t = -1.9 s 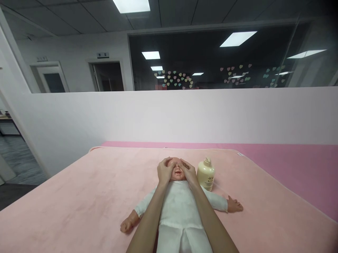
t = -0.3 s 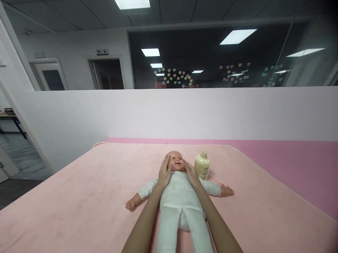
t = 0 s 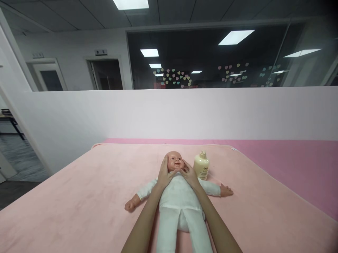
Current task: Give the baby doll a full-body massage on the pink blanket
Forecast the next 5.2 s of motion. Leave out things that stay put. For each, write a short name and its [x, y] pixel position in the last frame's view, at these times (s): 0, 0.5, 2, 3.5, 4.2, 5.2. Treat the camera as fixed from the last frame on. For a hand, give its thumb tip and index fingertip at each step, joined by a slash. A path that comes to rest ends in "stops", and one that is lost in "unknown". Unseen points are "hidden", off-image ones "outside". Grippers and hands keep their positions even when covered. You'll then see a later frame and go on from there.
left hand: [177, 170]/[168, 155] [166, 154]/[169, 156] [172, 158]/[172, 152] [171, 156]/[170, 151] [171, 168]/[167, 158] [174, 169]/[168, 158]
right hand: [179, 169]/[182, 158] [190, 154]/[183, 155] [177, 157]/[177, 153] [178, 156]/[179, 153] [176, 170]/[178, 158] [182, 164]/[180, 160]

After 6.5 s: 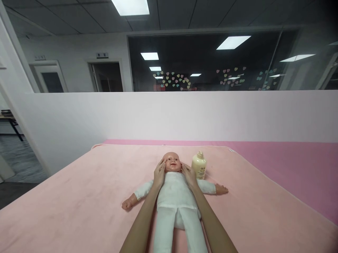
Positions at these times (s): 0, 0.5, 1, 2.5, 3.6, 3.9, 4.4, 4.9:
left hand: [166, 164]/[167, 159] [169, 166]/[167, 159] [171, 168]/[168, 158] [193, 192]/[200, 188] [165, 204]/[170, 192] [177, 227]/[194, 228] [185, 193]/[188, 187] [165, 183]/[166, 176]
right hand: [181, 165]/[179, 161] [179, 166]/[178, 160] [175, 168]/[179, 160] [200, 151]/[202, 139] [174, 186]/[177, 177] [190, 186]/[188, 179] [196, 188]/[190, 182] [175, 202]/[165, 201]

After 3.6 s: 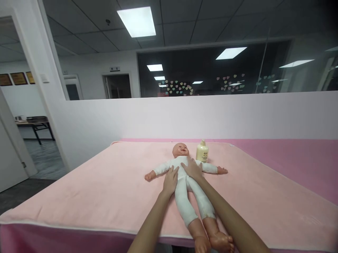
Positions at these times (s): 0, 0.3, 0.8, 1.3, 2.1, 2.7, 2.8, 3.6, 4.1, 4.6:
left hand: [176, 174]/[180, 168] [186, 184]/[198, 185] [191, 167]/[193, 165] [175, 163]/[175, 159] [190, 176]/[195, 176] [174, 163]/[175, 160] [174, 163]/[174, 160] [186, 171]/[194, 173] [178, 163]/[177, 158] [177, 165]/[176, 159]
right hand: [183, 164]/[185, 159] [195, 165]/[193, 162] [200, 166]/[195, 163] [184, 172]/[176, 172] [198, 164]/[197, 162] [180, 170]/[174, 169] [179, 170]/[174, 167] [194, 165]/[193, 161] [189, 177]/[183, 172] [186, 161]/[188, 158]

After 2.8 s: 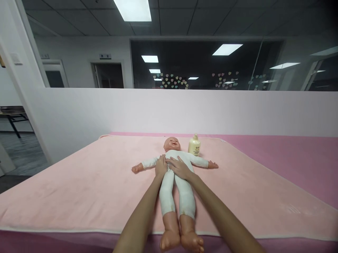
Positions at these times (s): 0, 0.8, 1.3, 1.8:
left hand: [165, 159]/[166, 155] [177, 167]/[185, 168] [169, 158]/[169, 153] [169, 160]/[167, 155]
right hand: [170, 166]/[164, 162] [185, 160]/[185, 156] [179, 173]/[173, 167] [177, 156]/[180, 153]

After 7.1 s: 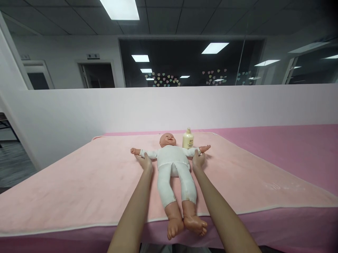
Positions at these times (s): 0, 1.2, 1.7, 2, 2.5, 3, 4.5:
left hand: [145, 153]/[134, 151] [145, 153]/[143, 153] [158, 156]/[160, 148] [157, 155]/[157, 146] [158, 153]/[157, 144] [145, 156]/[144, 153] [158, 152]/[158, 151]

